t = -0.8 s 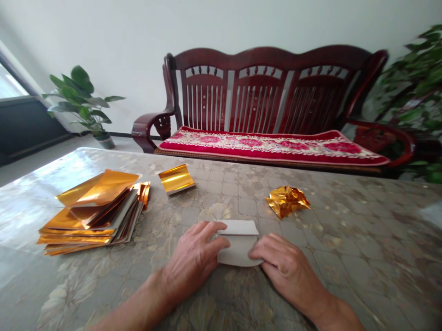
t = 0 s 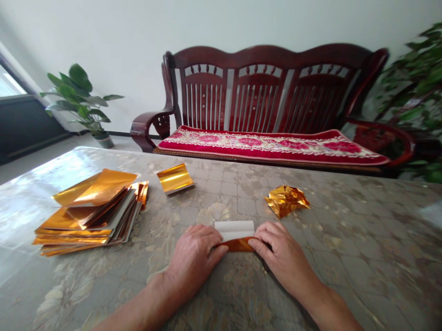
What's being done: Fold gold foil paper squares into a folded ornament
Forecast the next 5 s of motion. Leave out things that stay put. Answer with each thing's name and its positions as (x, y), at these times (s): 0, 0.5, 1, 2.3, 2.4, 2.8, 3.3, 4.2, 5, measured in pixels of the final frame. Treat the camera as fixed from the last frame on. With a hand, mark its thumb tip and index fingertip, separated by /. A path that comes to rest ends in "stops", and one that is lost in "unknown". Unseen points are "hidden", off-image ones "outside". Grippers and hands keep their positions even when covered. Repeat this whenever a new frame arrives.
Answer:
left hand: (226, 245)/(223, 251) (222, 241)/(214, 246) (219, 243)/(213, 242) (220, 239)/(217, 233) (223, 239)/(226, 234) (230, 255)/(238, 247) (228, 257)/(240, 245) (227, 262)/(236, 248) (218, 267)/(229, 255)
right hand: (251, 237)/(255, 248) (249, 236)/(257, 245) (248, 237)/(257, 245) (250, 235)/(258, 245) (250, 235)/(258, 245) (250, 235)/(260, 244) (264, 236)/(264, 243) (246, 240)/(253, 234) (262, 235)/(253, 231)

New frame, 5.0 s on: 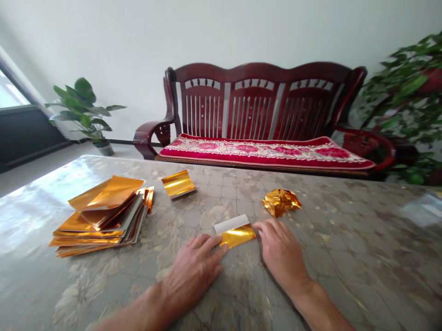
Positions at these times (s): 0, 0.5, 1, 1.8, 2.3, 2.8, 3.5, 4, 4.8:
left hand: (221, 263)/(231, 252) (215, 242)/(230, 237) (216, 238)/(227, 232) (225, 245)/(232, 249) (227, 246)/(230, 248) (225, 240)/(225, 244) (224, 245)/(223, 249) (214, 243)/(223, 246) (217, 244)/(222, 248)
right hand: (259, 233)/(252, 230) (244, 246)/(235, 236) (239, 252)/(233, 241) (238, 247)/(234, 242) (235, 249)/(232, 243) (233, 251)/(231, 247) (233, 244)/(233, 248) (232, 240)/(234, 245) (229, 240)/(232, 245)

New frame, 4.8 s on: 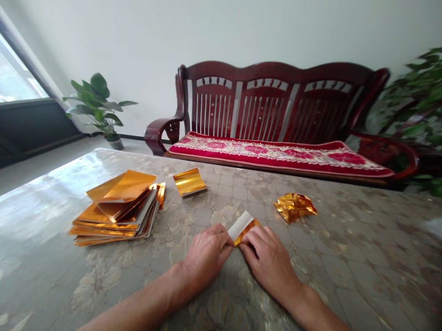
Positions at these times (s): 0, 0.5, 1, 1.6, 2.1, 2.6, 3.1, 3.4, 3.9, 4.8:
left hand: (230, 245)/(234, 250) (232, 244)/(231, 251) (228, 244)/(231, 245) (223, 241)/(233, 245) (230, 241)/(230, 247) (230, 238)/(229, 244) (229, 236)/(228, 241) (234, 238)/(236, 242) (232, 250)/(236, 252) (242, 262)/(246, 255)
right hand: (242, 242)/(245, 247) (242, 239)/(244, 244) (241, 237)/(244, 242) (241, 237)/(244, 242) (242, 236)/(244, 241) (242, 235)/(244, 242) (242, 236)/(243, 237) (243, 235)/(243, 234) (245, 236)/(244, 233) (257, 239)/(249, 233)

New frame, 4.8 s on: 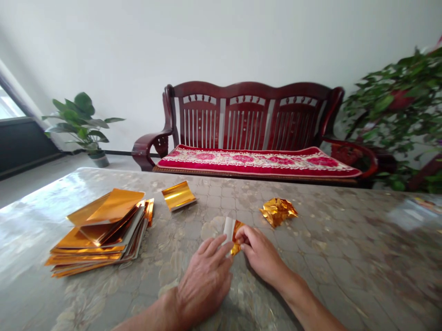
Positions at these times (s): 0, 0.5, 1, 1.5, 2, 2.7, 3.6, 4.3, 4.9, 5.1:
gold foil sheet with white backing: (233, 235) (232, 236) (232, 237) (233, 236) (235, 244) (238, 250) (239, 256) (236, 255) (237, 257) (238, 259)
left hand: (231, 271)/(235, 264) (230, 271)/(238, 266) (230, 269)/(237, 266) (229, 271)/(236, 265) (233, 260)/(238, 261) (236, 265)/(238, 265) (234, 267)/(238, 261) (232, 267)/(238, 259) stops
right hand: (245, 246)/(237, 241) (246, 245)/(237, 242) (243, 247)/(235, 240) (244, 241)/(237, 239) (243, 245)/(235, 250) (247, 236)/(241, 235) (241, 237)/(240, 239) (237, 237)/(236, 243) stops

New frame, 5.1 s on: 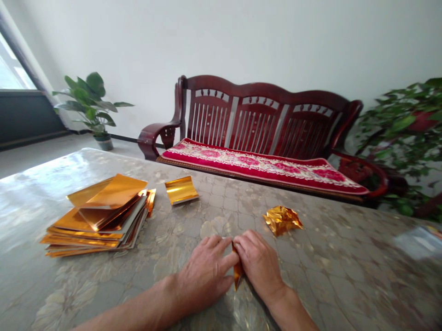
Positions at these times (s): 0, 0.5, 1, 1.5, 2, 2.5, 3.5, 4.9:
left hand: (229, 275)/(237, 263) (229, 276)/(237, 263) (228, 275)/(235, 264) (229, 276)/(236, 261) (228, 268)/(239, 241) (232, 259)/(238, 249) (233, 269)/(241, 264) (233, 280)/(234, 262)
right hand: (238, 242)/(235, 248) (237, 244)/(236, 248) (245, 248)/(236, 244) (244, 250)/(239, 252) (244, 251)/(242, 258) (246, 252)/(239, 255) (243, 273)/(242, 277) (242, 251)/(235, 249)

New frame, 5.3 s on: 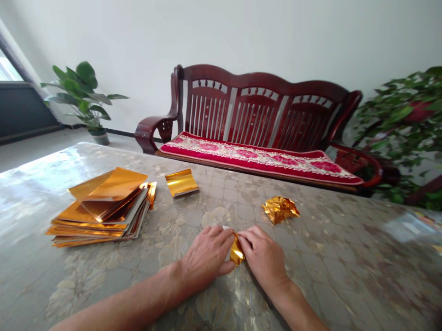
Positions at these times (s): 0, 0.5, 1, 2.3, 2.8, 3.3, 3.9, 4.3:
left hand: (234, 262)/(236, 243) (233, 263)/(235, 243) (233, 264)/(232, 246) (233, 262)/(234, 238) (233, 263)/(235, 235) stops
right hand: (241, 235)/(237, 238) (241, 238)/(236, 237) (240, 240)/(235, 240) (241, 243)/(236, 239) (241, 243)/(236, 239) (243, 243)/(235, 241) (248, 253)/(240, 252) (253, 254)/(240, 252)

